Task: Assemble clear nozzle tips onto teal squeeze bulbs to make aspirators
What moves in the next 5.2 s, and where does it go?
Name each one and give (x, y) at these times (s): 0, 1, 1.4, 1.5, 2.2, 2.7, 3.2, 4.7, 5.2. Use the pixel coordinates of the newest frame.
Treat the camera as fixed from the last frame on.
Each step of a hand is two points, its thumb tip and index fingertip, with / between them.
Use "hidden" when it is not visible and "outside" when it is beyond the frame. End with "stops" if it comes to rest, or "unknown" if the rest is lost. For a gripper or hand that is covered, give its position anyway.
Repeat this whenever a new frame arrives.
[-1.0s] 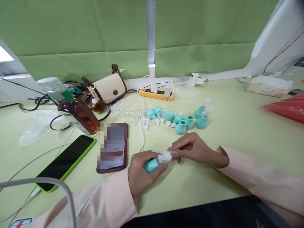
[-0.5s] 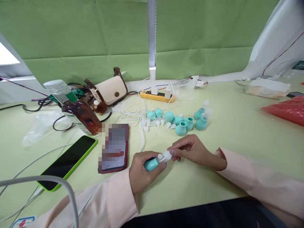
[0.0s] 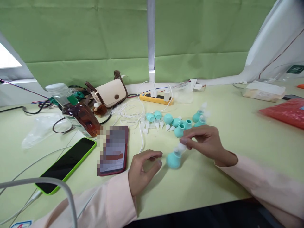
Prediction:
teal squeeze bulb with clear nozzle: (176, 157) (193, 133) stops
clear plastic nozzle tip: (152, 126) (152, 126) (152, 126) (152, 126) (149, 128) (151, 148) (146, 148) (160, 159) (158, 158)
left hand: (161, 161)/(164, 156) (159, 162)/(165, 162) (159, 161)/(164, 162) (159, 162)/(164, 163) (160, 161)/(164, 162) (153, 149)/(151, 144) (150, 147)/(146, 148) (161, 164)/(161, 158) (160, 163)/(162, 157)
right hand: (181, 141)/(185, 146) (193, 119)/(198, 122) (190, 119)/(189, 115) (179, 126)/(174, 123) (153, 129)/(149, 126) (161, 151)/(156, 152) (151, 138)/(149, 137) (167, 158)/(169, 159) (167, 160)/(163, 158)

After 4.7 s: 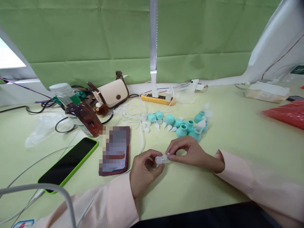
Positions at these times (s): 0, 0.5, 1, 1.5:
right hand: (169, 159)/(171, 159) (169, 160)/(165, 158) stops

